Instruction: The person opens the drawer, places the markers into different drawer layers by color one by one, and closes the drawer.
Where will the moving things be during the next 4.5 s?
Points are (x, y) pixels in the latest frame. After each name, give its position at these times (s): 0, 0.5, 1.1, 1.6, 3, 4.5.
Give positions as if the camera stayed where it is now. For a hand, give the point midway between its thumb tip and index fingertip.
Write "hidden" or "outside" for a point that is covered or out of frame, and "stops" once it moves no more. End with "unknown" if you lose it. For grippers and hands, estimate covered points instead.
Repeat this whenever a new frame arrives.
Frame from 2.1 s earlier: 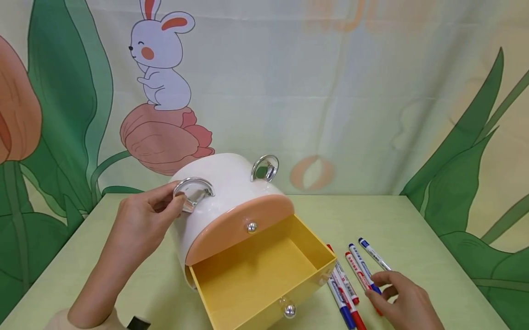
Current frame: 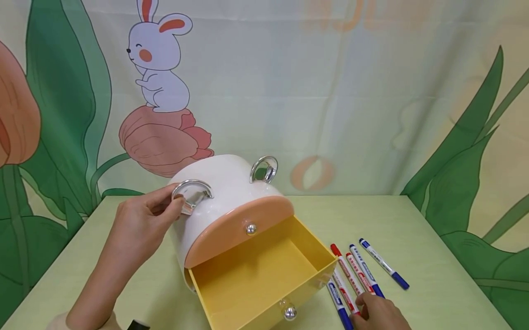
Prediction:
white marker with red cap: (347, 297) (348, 295) (357, 274) (372, 253) (344, 230) (313, 244)
right hand: (336, 298) (337, 299) (345, 276) (363, 257) (344, 237) (315, 247)

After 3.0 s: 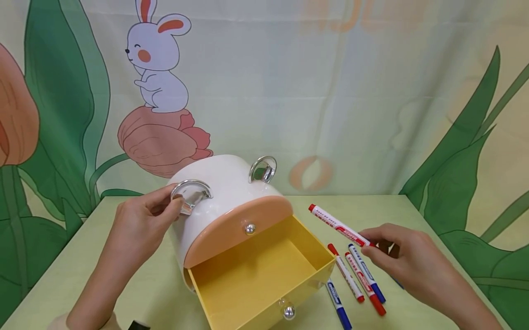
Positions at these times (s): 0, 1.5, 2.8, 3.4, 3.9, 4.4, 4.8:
white marker with red cap: (343, 229) (311, 243) (261, 277) (257, 293) (257, 307) stops
right hand: (343, 237) (314, 246) (272, 257) (265, 267) (268, 262) (289, 245) (307, 239)

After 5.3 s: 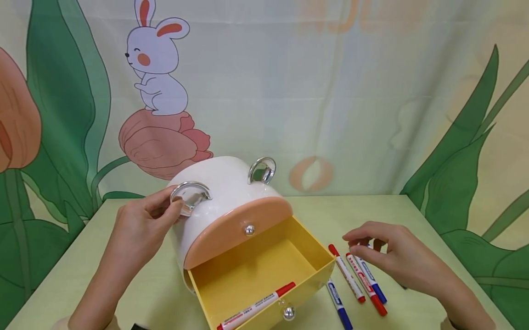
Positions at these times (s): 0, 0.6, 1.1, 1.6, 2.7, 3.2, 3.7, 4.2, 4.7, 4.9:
white marker with red cap: (347, 273) (347, 273) (347, 273) (347, 273) (344, 271) (345, 271) (344, 273) (346, 262) (355, 252) (359, 248)
right hand: (331, 237) (346, 237) (351, 239) (343, 252) (332, 270) (332, 272) (334, 276) (340, 267) (350, 257) (354, 253)

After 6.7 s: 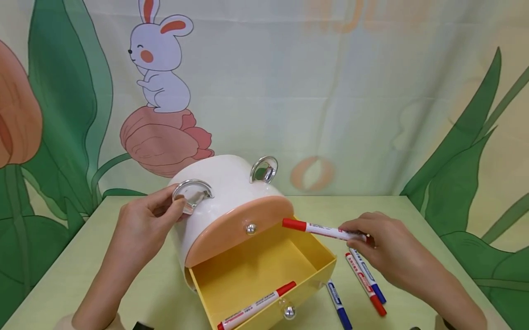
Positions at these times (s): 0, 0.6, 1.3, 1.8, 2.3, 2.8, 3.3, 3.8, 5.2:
white marker with red cap: (324, 231) (294, 243) (270, 256) (259, 272) (254, 283) (253, 293) stops
right hand: (327, 233) (304, 238) (284, 246) (274, 258) (267, 261) (267, 262) (271, 254) (306, 231) (353, 252)

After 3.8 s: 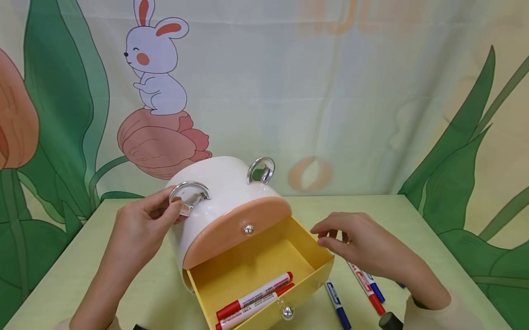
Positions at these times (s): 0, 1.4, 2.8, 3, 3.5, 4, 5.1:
red-capped marker with bold red label: (365, 285) (365, 285) (360, 283) (359, 282) (355, 287) (356, 288) (366, 257)
right hand: (304, 231) (351, 251) (343, 279) (343, 280) (345, 288) (347, 286) (359, 259)

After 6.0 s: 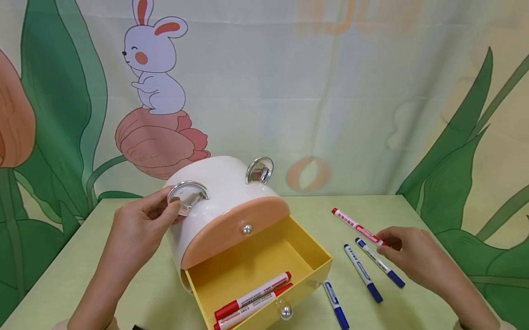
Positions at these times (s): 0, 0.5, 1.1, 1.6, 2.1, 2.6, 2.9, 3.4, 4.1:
red-capped marker with bold red label: (362, 230) (352, 221) (339, 221) (328, 224) (307, 231) (292, 236) (280, 247) (259, 266) (246, 279)
right hand: (357, 239) (349, 231) (339, 228) (328, 225) (311, 229) (297, 231) (289, 238) (272, 250) (259, 258)

